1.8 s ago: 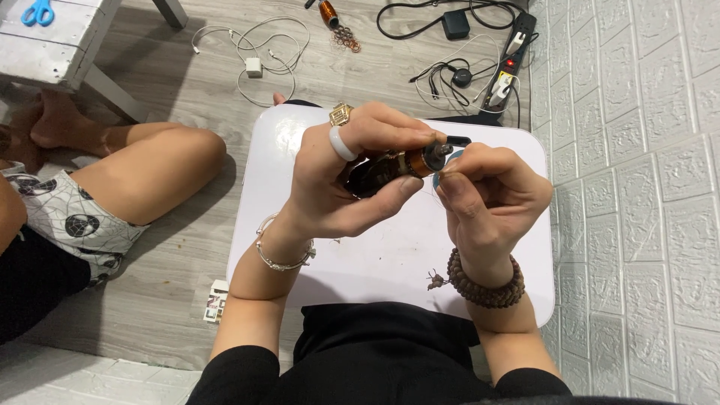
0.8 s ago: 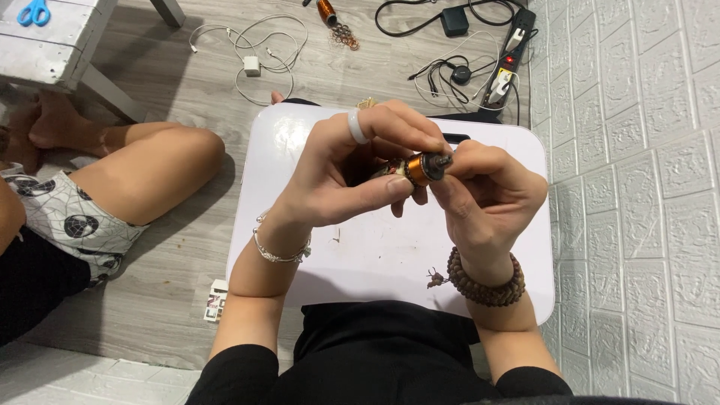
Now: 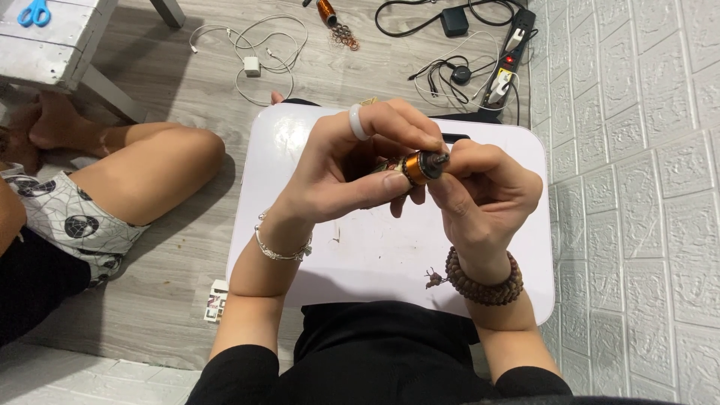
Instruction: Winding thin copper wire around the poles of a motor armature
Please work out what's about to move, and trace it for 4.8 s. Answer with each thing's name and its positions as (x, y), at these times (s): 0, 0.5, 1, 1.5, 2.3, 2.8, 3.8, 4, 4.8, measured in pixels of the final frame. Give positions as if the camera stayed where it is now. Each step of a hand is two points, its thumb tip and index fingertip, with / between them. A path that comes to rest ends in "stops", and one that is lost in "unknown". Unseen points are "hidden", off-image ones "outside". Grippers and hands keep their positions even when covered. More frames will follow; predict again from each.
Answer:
motor armature with copper commutator: (396, 170) (410, 157) (397, 168) (397, 175) (410, 174) (400, 181) (407, 166) (407, 166) (395, 174)
left hand: (406, 186)/(423, 150) (414, 155)/(443, 120) (416, 184)/(446, 144) (412, 194)/(450, 156) (410, 165)/(450, 141) (419, 202)/(454, 158) (426, 180)/(447, 137) (424, 179)/(447, 137) (407, 203)/(439, 161)
right hand: (436, 185)/(442, 170) (442, 165)/(457, 154) (440, 185)/(452, 174) (440, 193)/(448, 178) (440, 181)/(455, 175) (437, 195)/(454, 184) (445, 182)/(461, 179) (445, 180)/(461, 177) (434, 189)/(448, 183)

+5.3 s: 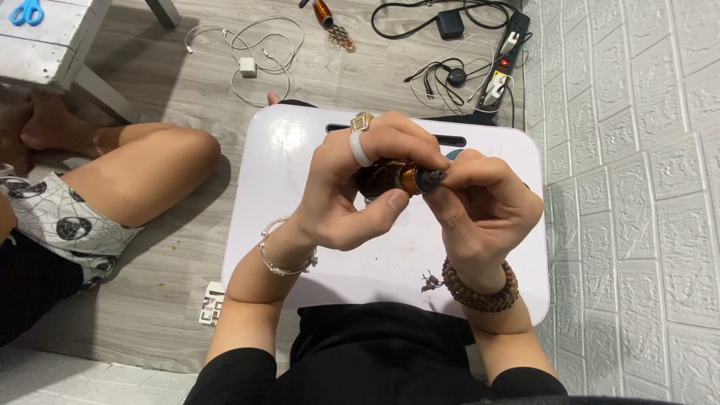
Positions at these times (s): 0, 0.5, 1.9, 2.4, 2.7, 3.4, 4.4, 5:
motor armature with copper commutator: (391, 178) (391, 180) (412, 184) (416, 219) (413, 223) (411, 219) (400, 217) (401, 219)
thin copper wire strand: hidden hidden (456, 183) (467, 196) (468, 204) (460, 201) (451, 209) (450, 218)
left hand: (402, 210)/(436, 171) (403, 213)/(434, 178) (405, 197)/(460, 136) (418, 199)/(469, 146) (410, 202)/(469, 152) (410, 202)/(455, 152) (415, 222)/(458, 168) (411, 223)/(462, 174)
right hand: (429, 193)/(444, 185) (430, 198)/(443, 186) (467, 177)/(477, 176) (481, 196)/(499, 190) (478, 206)/(499, 194) (476, 202)/(499, 194) (464, 214)/(489, 205) (460, 222)/(483, 214)

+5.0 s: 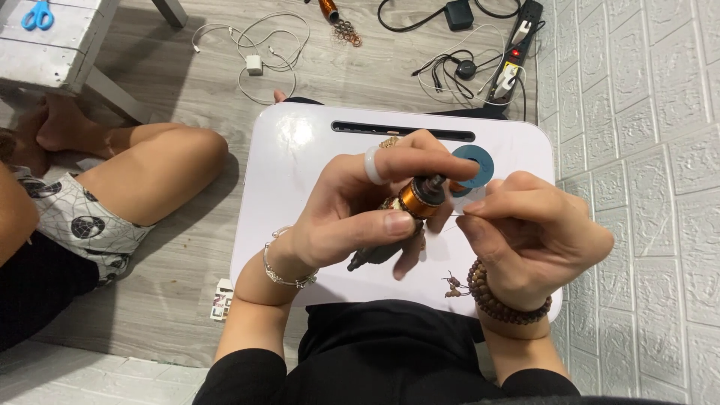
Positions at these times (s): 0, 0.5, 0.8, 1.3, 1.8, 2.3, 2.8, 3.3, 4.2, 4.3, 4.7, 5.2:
motor armature with copper commutator: (399, 218) (421, 214) (415, 216) (418, 210) (417, 210) (424, 206) (435, 218) (427, 209) (414, 220) (413, 220) (415, 220) (408, 215)
thin copper wire strand: (453, 215) (459, 207) (456, 205) (456, 212) (439, 219) (448, 218) (461, 217) (452, 219) (450, 228) stops
left hand: (410, 222)/(462, 170) (422, 203)/(467, 158) (414, 210)/(464, 163) (424, 204)/(451, 156) (425, 204)/(449, 156) (429, 210)/(445, 162) (428, 207)/(478, 169) (428, 217)/(470, 159) (425, 238)/(467, 188) (424, 236)/(472, 189) (419, 240)/(477, 194) (417, 227)/(468, 196)
right hand: (464, 219)/(487, 210) (469, 211)/(490, 201) (464, 213)/(486, 204) (463, 210)/(482, 206) (443, 221)/(447, 226) (448, 217)/(465, 218) (459, 217)/(475, 221) (449, 215)/(467, 221) (451, 220)/(467, 232) (452, 224)/(468, 238) (461, 232)/(471, 238) (457, 226)/(471, 231)

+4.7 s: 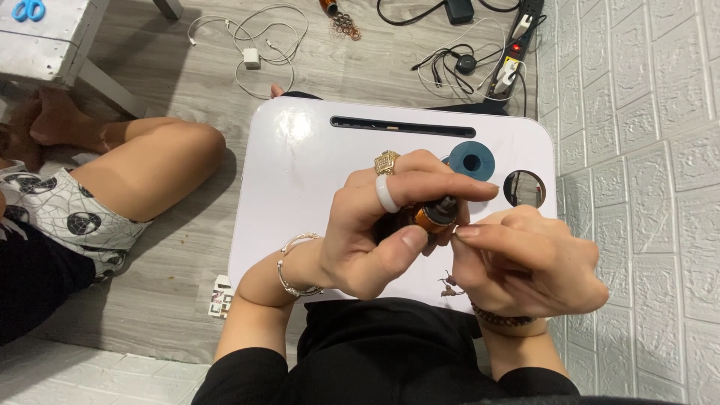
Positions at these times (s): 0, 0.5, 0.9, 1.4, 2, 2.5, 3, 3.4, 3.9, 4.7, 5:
motor armature with copper commutator: (416, 219) (410, 214) (410, 212) (408, 209) (413, 209) (421, 220) (424, 196) (431, 192) (454, 201) (471, 184) (458, 174)
thin copper wire strand: (453, 230) (450, 225) (434, 233) (420, 232) (424, 228) (430, 223) (432, 191) (438, 186) (442, 198) (434, 211) (418, 207)
left hand: (420, 239)/(480, 193) (419, 227)/(471, 195) (413, 231)/(449, 196) (419, 220)/(451, 188) (417, 218)/(457, 182) (417, 209)/(469, 163) (420, 195)/(449, 148) (426, 211)/(428, 172) (430, 242)/(429, 216) (418, 201)/(425, 208) (414, 201)/(396, 198)
right hand: (461, 230)/(472, 237) (457, 224)/(472, 230) (445, 225)/(446, 245) (427, 233)/(423, 237) (430, 236)/(423, 232) (439, 231)/(433, 226) (414, 206)/(440, 193) (405, 200)/(446, 191) (407, 215)/(433, 214) (427, 214)/(445, 219) (435, 227)/(448, 217)

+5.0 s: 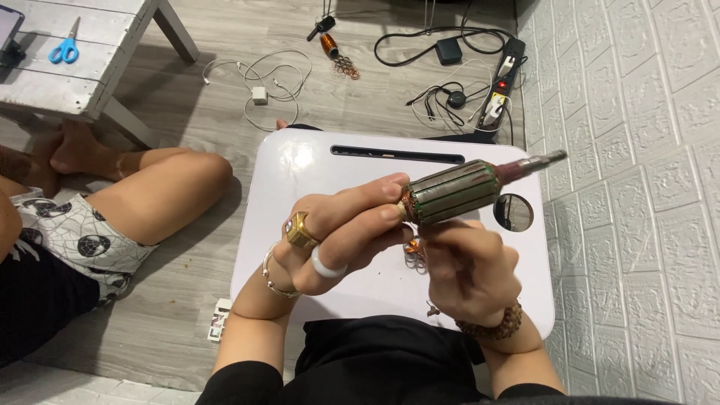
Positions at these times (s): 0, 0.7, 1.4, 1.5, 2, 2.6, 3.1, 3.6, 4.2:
motor armature with copper commutator: (448, 194) (428, 222) (406, 154) (409, 154) (429, 180) (436, 203) (432, 212) (449, 213) (453, 217)
thin copper wire strand: (414, 225) (411, 200) (401, 170) (393, 179) (390, 208) (392, 226) hidden hidden hidden
left hand: (410, 218)/(393, 214) (420, 241)/(411, 214) (396, 177)/(384, 149) (394, 181)/(380, 151) (406, 219)/(392, 184) (400, 234)/(394, 196) (404, 210)/(407, 186) (415, 217)/(419, 188) (406, 231)/(407, 205)
right hand: (431, 243)/(441, 233) (422, 192)/(421, 193) (421, 173)/(408, 180) (416, 185)/(401, 193) (401, 223)/(380, 226) (400, 237)/(384, 244) (391, 230)/(399, 229) (406, 222)/(410, 219) (406, 255)/(396, 260)

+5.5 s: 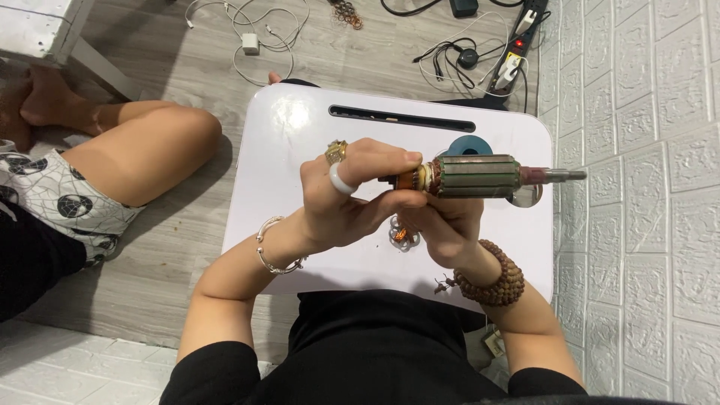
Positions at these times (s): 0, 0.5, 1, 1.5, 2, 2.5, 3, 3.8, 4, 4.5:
motor armature with copper commutator: (472, 177) (449, 194) (421, 194) (421, 157) (429, 146) (439, 175) (430, 202) (432, 200) (432, 202) (433, 190)
thin copper wire strand: hidden hidden (415, 171) (420, 165) (391, 173) (394, 186) hidden hidden hidden hidden
left hand: (423, 195)/(417, 155) (422, 182)/(428, 156) (413, 179)/(422, 164) (412, 162)/(414, 138) (402, 162)/(393, 127) (403, 170)/(404, 143) (409, 177)/(417, 163) (421, 197)/(426, 178) (418, 199)/(424, 180) (414, 186)/(421, 162)
right hand: (411, 199)/(386, 193) (445, 200)/(423, 197) (423, 159)/(411, 165) (430, 165)/(418, 171) (399, 188)/(380, 197) (392, 185)/(379, 207) (383, 185)/(380, 179) (402, 171)/(397, 179) (402, 170)/(398, 180) (359, 223)/(380, 234)

